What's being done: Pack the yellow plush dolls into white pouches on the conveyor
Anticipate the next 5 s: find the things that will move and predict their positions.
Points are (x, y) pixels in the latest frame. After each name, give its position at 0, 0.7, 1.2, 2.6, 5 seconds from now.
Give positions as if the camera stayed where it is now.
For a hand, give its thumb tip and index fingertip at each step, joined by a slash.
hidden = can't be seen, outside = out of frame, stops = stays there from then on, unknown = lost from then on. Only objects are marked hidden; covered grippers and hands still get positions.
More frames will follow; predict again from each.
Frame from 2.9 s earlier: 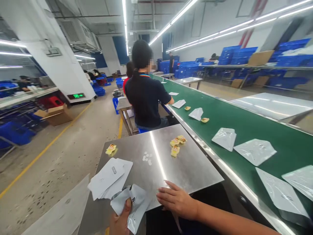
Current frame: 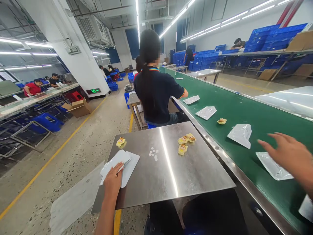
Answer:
white pouch: (115, 163) (142, 215) hidden (233, 197) (288, 198)
left hand: (122, 168)/(124, 163) (146, 221)/(148, 201) unknown
right hand: (259, 141)/(259, 134) (149, 204)/(150, 200) (172, 197)/(166, 173) (222, 187)/(219, 188) (225, 169)/(220, 156)

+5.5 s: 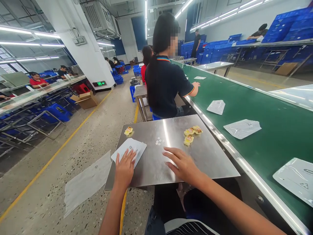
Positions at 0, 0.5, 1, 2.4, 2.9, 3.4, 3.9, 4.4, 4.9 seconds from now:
white pouch: (126, 151) (184, 212) (167, 181) (194, 172) (241, 164) (290, 157) stops
white pouch: hidden (126, 153) (126, 153) (126, 153) (126, 153) (127, 150) (164, 194) (153, 175) (200, 173)
yellow plush doll: (189, 140) (189, 140) (189, 140) (193, 158) hidden hidden hidden hidden hidden
left hand: (135, 162)/(138, 154) (178, 209)/(183, 214) (167, 185)/(166, 184) (195, 180)/(191, 177) (161, 165)/(156, 148) (135, 161)/(136, 150) (158, 187)/(159, 183) (150, 171)/(149, 168) (198, 181)/(194, 176)
right hand: (167, 163)/(162, 155) (184, 199)/(183, 198) (190, 184)/(183, 182) (192, 161)/(193, 155) (248, 159)/(251, 162) (236, 151)/(233, 139) (162, 176)/(160, 166) (185, 186)/(178, 181) (204, 169)/(201, 169)

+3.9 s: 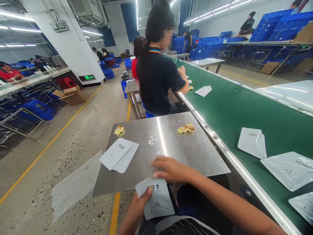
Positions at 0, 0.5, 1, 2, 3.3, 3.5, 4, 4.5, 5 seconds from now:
white pouch: (156, 198) (145, 177) (193, 175) (196, 168) (283, 155) stops
white pouch: (115, 153) (115, 153) (115, 153) (115, 153) (114, 153) (132, 157) (144, 185) (143, 180) (179, 176)
yellow plush doll: (190, 128) (190, 128) (190, 128) (204, 145) hidden hidden hidden hidden hidden
left hand: (150, 190)/(152, 184) (142, 172)/(142, 169) (192, 180)/(187, 175) (197, 172)/(192, 169) (124, 155)/(125, 151) (131, 170)/(133, 163) (144, 182)/(147, 179) (137, 177)/(140, 177) (171, 179)/(174, 178)
right hand: (155, 177)/(153, 166) (179, 185)/(172, 181) (197, 171)/(194, 171) (205, 150)/(203, 135) unknown

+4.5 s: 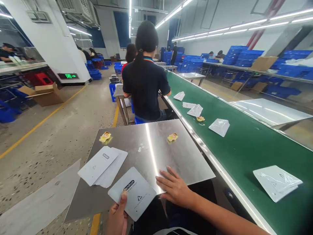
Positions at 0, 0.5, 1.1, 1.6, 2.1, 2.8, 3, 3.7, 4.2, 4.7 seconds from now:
white pouch: (132, 193) (172, 186) (192, 177) (212, 182) (198, 173) (200, 179) (202, 189) (202, 189) (195, 187) (205, 173)
yellow plush doll: (201, 119) (201, 119) (201, 119) (201, 119) (220, 137) (218, 172) (221, 185) (228, 179) (229, 176) (214, 159)
left hand: (125, 190)/(128, 190) (163, 189)/(165, 188) (193, 180)/(191, 183) (196, 186)/(197, 186) (198, 176)/(193, 175) (197, 184)/(192, 178) (200, 191)/(196, 184) (198, 188)/(195, 197) (192, 189)/(192, 182) (193, 175)/(192, 168)
right hand: (162, 198)/(156, 184) (181, 182)/(179, 183) (216, 165)/(213, 165) (212, 173)/(206, 174) (219, 135)/(221, 135) (216, 176)/(207, 170) (218, 188)/(213, 183) (222, 183)/(214, 179) (220, 181)/(214, 167) (206, 174)/(202, 167)

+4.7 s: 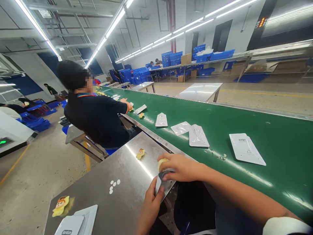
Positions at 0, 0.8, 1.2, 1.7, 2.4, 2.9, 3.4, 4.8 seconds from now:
white pouch: (163, 180) (165, 182) (169, 182) (183, 158) (186, 125) (187, 133) stops
white pouch: (180, 129) (180, 129) (180, 129) (204, 139) (207, 132) (127, 198) (142, 179) (185, 136)
white pouch: (69, 227) (69, 227) (69, 227) (69, 227) (69, 227) (69, 227) (69, 227) outside
yellow plush doll: (163, 163) (173, 166) (177, 174) hidden hidden hidden hidden hidden
yellow plush doll: (141, 116) (141, 116) (141, 116) (141, 116) (141, 116) (141, 116) (158, 126) hidden
left hand: (162, 184)/(163, 176) (170, 184)/(167, 179) (178, 184)/(174, 179) (182, 146)/(180, 151) (187, 135)/(186, 127) (126, 190)/(125, 186) (152, 174)/(151, 176) (99, 207)/(86, 202)
right hand: (164, 180)/(162, 173) (169, 177)/(164, 162) (172, 185)/(170, 179) (196, 138)/(192, 131) (204, 125)/(203, 124) (132, 165)/(132, 166) (159, 124)/(161, 122) (181, 126)/(186, 127)

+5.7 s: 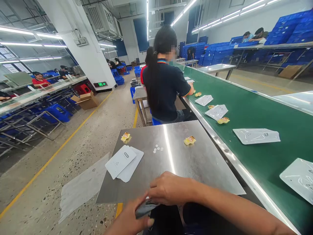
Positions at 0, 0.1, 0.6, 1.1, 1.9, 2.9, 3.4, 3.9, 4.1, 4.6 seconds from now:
white pouch: (147, 208) (149, 194) (144, 185) (178, 178) (214, 189) (214, 188) (252, 196) outside outside hidden
white pouch: (120, 161) (120, 161) (120, 161) (120, 161) (120, 161) (120, 161) (120, 161) (119, 161) (120, 162) (145, 179)
yellow plush doll: (224, 121) (224, 121) (224, 121) (224, 121) (224, 121) (259, 189) hidden hidden hidden hidden
left hand: (151, 214)/(151, 194) (148, 194)/(149, 189) (140, 179)/(137, 173) (184, 183)/(180, 176) (217, 194)/(212, 190) (223, 196)/(219, 188) (192, 175)/(184, 153) (128, 163)/(128, 158) (128, 165)/(129, 160) (137, 188)/(141, 177)
right hand: (152, 197)/(151, 195) (152, 173)/(149, 166) (178, 180)/(175, 161) (203, 190)/(197, 188) (225, 167)/(221, 167) (225, 188)/(228, 179) unknown

